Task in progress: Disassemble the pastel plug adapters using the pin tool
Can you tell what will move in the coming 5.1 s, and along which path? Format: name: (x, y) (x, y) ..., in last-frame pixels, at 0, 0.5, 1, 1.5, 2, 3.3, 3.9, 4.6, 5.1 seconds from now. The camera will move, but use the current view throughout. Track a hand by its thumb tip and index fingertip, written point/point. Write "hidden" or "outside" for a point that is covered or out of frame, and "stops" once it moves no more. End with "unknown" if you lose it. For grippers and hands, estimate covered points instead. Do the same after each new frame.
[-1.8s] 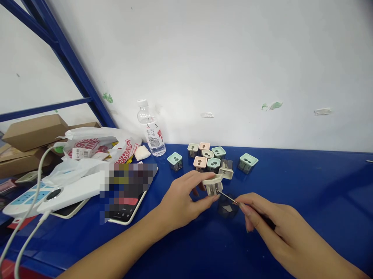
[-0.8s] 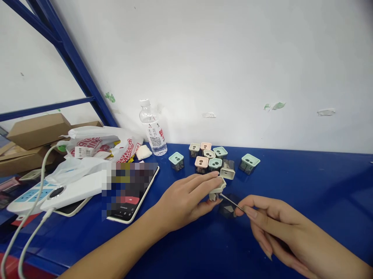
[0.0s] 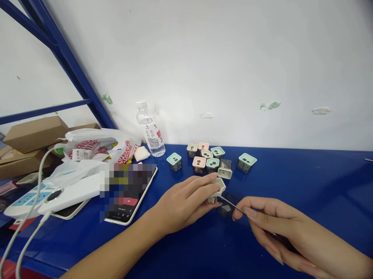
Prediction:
thin metal pin tool with black handle: (235, 207) (240, 210) (241, 199) (242, 200) (240, 199) (241, 208) (240, 203) (239, 203) (237, 201)
cream adapter lid with insert: (217, 189) (223, 199) (221, 192) (223, 195) (222, 193) (226, 192) (225, 195) (223, 195) (222, 194)
left hand: (218, 206)/(223, 190) (231, 223)/(232, 188) (229, 215)/(224, 185) (230, 219)/(229, 189) (228, 216)/(228, 187) (229, 211)/(236, 191) (230, 213)/(236, 178) (228, 217)/(233, 181) (227, 215)/(231, 180)
right hand: (241, 205)/(234, 221) (246, 215)/(269, 250) (253, 202)/(249, 210) (252, 200)/(251, 209) (251, 202)/(251, 209) (242, 207)/(245, 227) (252, 208)/(244, 217) (246, 207)/(245, 210) (247, 207)/(240, 205)

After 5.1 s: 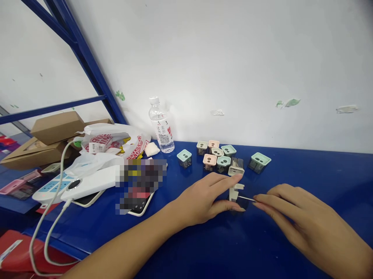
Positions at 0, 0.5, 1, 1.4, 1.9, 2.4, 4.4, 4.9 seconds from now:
cream adapter lid with insert: (235, 191) (235, 192) (235, 193) (236, 193) (235, 193) (230, 185) (249, 210) (252, 208)
left hand: (241, 212)/(246, 178) (241, 213)/(245, 179) (242, 213)/(247, 181) (242, 213)/(246, 182) (241, 214)/(246, 182) (237, 199)/(231, 177) (249, 208)/(248, 199) (251, 216)/(247, 184)

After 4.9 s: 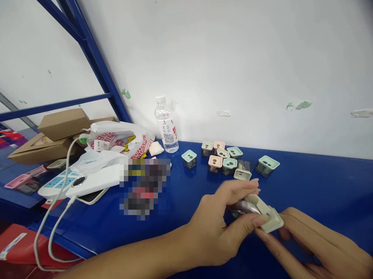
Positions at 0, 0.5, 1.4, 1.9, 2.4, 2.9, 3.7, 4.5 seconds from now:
thin metal pin tool with black handle: hidden (302, 219) (298, 201) (296, 191) (278, 191) (277, 193) (287, 197) (284, 211)
cream adapter lid with insert: (265, 215) (247, 190) (256, 192) (261, 193) (254, 202) (254, 203) (256, 205) (254, 216)
small clear plastic piece: (247, 206) (234, 185) (242, 191) (247, 209) (249, 213) (246, 213) (244, 214) hidden
left hand: (264, 223)/(259, 189) (244, 192)/(241, 191) (249, 202)/(248, 199) (255, 215)/(254, 208) (251, 216)/(252, 213) (255, 221)/(248, 214) (254, 235)/(248, 193) (273, 254)/(238, 215)

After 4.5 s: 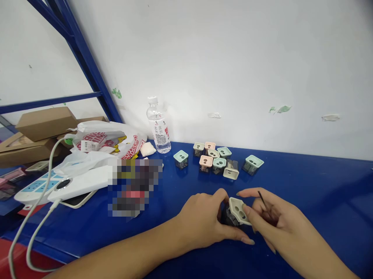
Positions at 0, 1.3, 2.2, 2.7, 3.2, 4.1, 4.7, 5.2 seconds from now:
thin metal pin tool with black handle: (265, 205) (240, 172) (247, 202) (235, 209) (235, 211) (233, 214) (241, 201) (256, 202)
cream adapter lid with insert: (240, 211) (188, 168) stops
smoky transparent adapter shell: (230, 217) (188, 175) stops
cream adapter lid with insert: (231, 174) (230, 173) (240, 214) (242, 230) (241, 231) (239, 229) (235, 224) (231, 217)
smoky transparent adapter shell: (232, 164) (232, 165) (228, 214) (227, 226) (226, 227) (224, 227) (221, 223) (218, 214)
left hand: (256, 245)/(226, 211) (195, 180)/(180, 174) (235, 237)/(235, 205) (229, 241)/(226, 229) (226, 241)/(220, 231) (227, 242)/(219, 229) (225, 242)/(215, 225) (229, 232)/(212, 219)
right hand: (238, 203)/(237, 201) (230, 173)/(233, 161) (239, 235)/(238, 205) (236, 252)/(248, 220) (237, 251)/(248, 220) (238, 253)/(243, 219) (238, 246)/(242, 216) (236, 240)/(235, 206)

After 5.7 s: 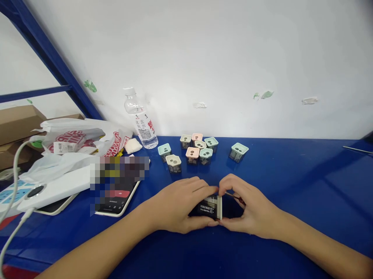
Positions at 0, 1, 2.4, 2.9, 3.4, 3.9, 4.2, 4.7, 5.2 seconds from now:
thin metal pin tool with black handle: (234, 196) (251, 174) (237, 176) (225, 189) (226, 189) (227, 191) (227, 191) (229, 196) (229, 190)
cream adapter lid with insert: (216, 206) (230, 181) (202, 175) (208, 180) (208, 182) (209, 183) (209, 184) (213, 186) (212, 186)
smoky transparent adapter shell: (206, 208) (213, 195) (214, 198) stops
left hand: (217, 223)/(218, 195) (218, 214)/(210, 189) (208, 190)/(206, 166) (212, 195)/(213, 171) (209, 195)/(215, 173) (210, 194)/(216, 174) (210, 195)/(216, 174) (207, 188)/(219, 180) (213, 196)/(223, 172)
right hand: (220, 215)/(223, 200) (231, 187)/(223, 174) (233, 180)/(231, 195) (228, 188)/(239, 211) (228, 190)/(245, 212) (227, 192)/(245, 215) (229, 193)/(241, 217) (230, 193)/(231, 216) (233, 192)/(240, 207)

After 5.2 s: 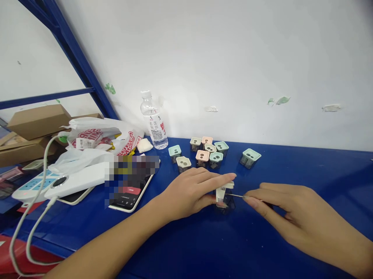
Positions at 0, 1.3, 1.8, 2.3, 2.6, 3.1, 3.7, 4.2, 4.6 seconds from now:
left hand: (225, 201)/(236, 177) (226, 206)/(230, 172) (223, 203)/(233, 174) (222, 200)/(234, 177) (220, 190)/(236, 178) (224, 199)/(233, 173) (226, 205)/(230, 171) (226, 208)/(230, 173) (226, 208)/(233, 175)
right hand: (246, 199)/(252, 215) (253, 201)/(247, 201) (253, 199)/(245, 204) (248, 201)/(247, 213) (247, 202)/(265, 231) (252, 202)/(244, 206) (262, 197)/(248, 197) (257, 201)/(246, 201) (252, 197)/(247, 200)

